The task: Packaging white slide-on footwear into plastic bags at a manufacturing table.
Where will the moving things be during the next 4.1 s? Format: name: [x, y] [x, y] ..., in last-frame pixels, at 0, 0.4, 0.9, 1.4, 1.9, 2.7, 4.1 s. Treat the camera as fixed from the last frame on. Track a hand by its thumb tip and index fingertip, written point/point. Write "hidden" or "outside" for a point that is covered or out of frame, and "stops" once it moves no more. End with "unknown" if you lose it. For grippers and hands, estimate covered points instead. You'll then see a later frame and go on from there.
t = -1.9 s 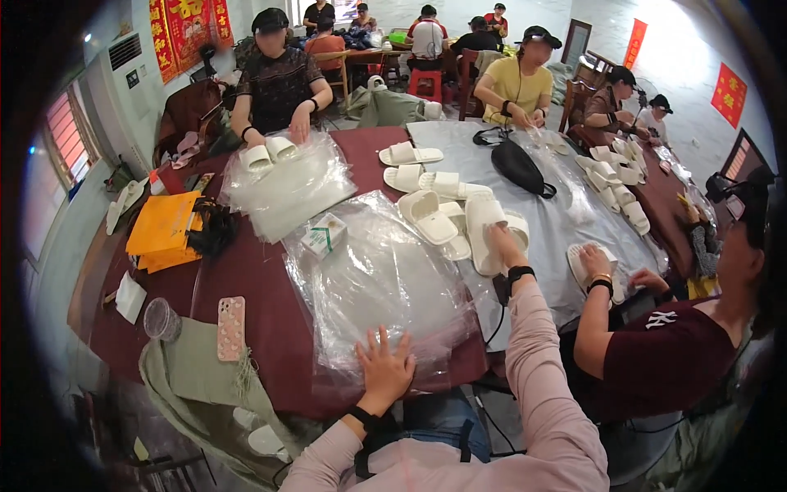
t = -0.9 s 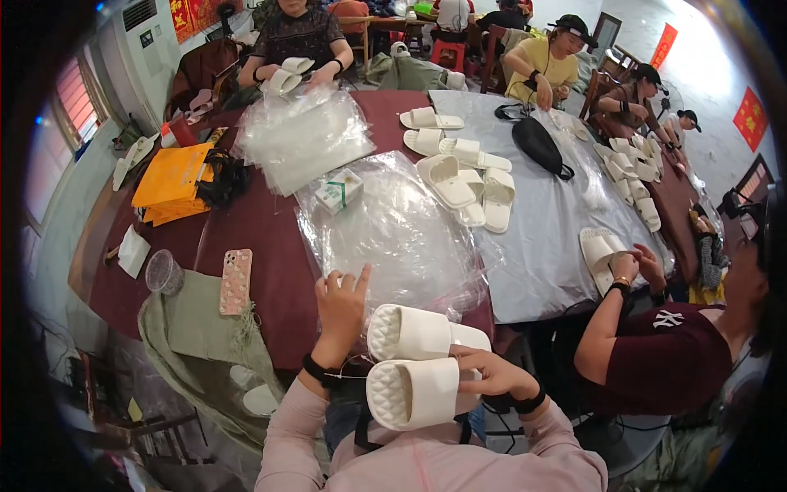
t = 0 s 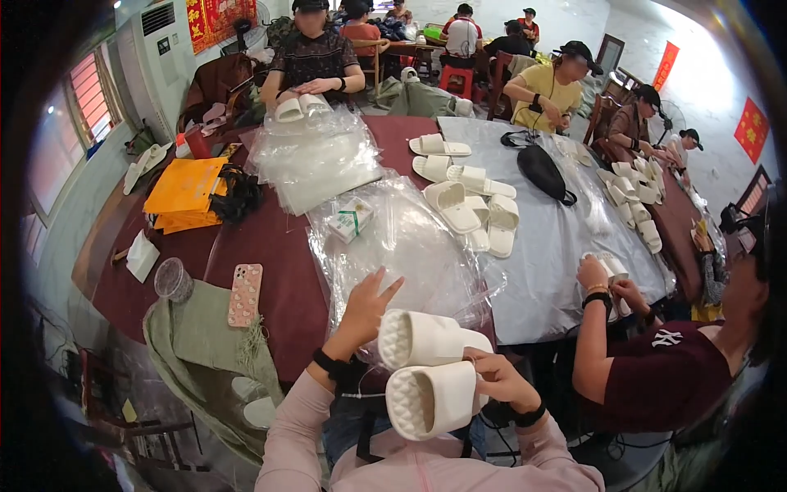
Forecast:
pair of white slides: [435, 371] [429, 365] [453, 335] [447, 330] [455, 312] [423, 275] [432, 287]
clear plastic bag: [406, 256] [401, 256] [398, 262] [397, 265] [401, 268] [403, 275] [410, 284]
left hand: [393, 307]/[399, 281] [410, 312]/[418, 292] [404, 299]/[408, 286] [402, 302]/[408, 281] [415, 303]/[428, 278] [408, 339]/[392, 297] [380, 341]/[348, 304]
right hand: [469, 388]/[449, 375] [454, 377]/[437, 365] [456, 343]/[447, 332] [453, 334]/[448, 323] [436, 327]/[438, 318] [426, 312]/[430, 278] [478, 282]/[463, 271]

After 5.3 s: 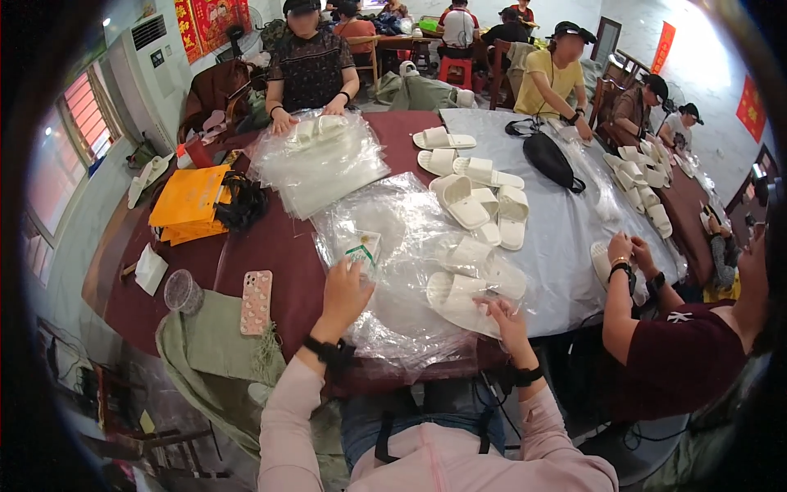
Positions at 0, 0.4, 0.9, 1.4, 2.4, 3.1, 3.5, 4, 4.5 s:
pair of white slides: [477, 285] [481, 286] [481, 286] [472, 288] [432, 290] [422, 284] [389, 309] [218, 369] [245, 410]
clear plastic bag: [440, 289] [444, 286] [446, 287] [440, 286] [415, 281] [417, 284] [391, 292] [191, 372] [240, 412]
small white and green box: [360, 252] [358, 237] [349, 224] [339, 219] [332, 229] stops
left hand: [373, 287]/[363, 264] [365, 256]/[354, 227] [352, 247]/[346, 219] [346, 235]/[330, 212] [402, 327]/[406, 318] [388, 321]/[405, 326] [294, 283]/[325, 260] [138, 386]/[128, 377] [205, 408]/[203, 407]
right hand: [491, 303]/[482, 302] [496, 307]/[485, 306] [493, 310]/[482, 308] [484, 301]/[471, 302] [427, 348]/[414, 321] [451, 355]/[448, 338] [493, 333]/[526, 319] [474, 325]/[491, 299] [451, 330]/[459, 301]

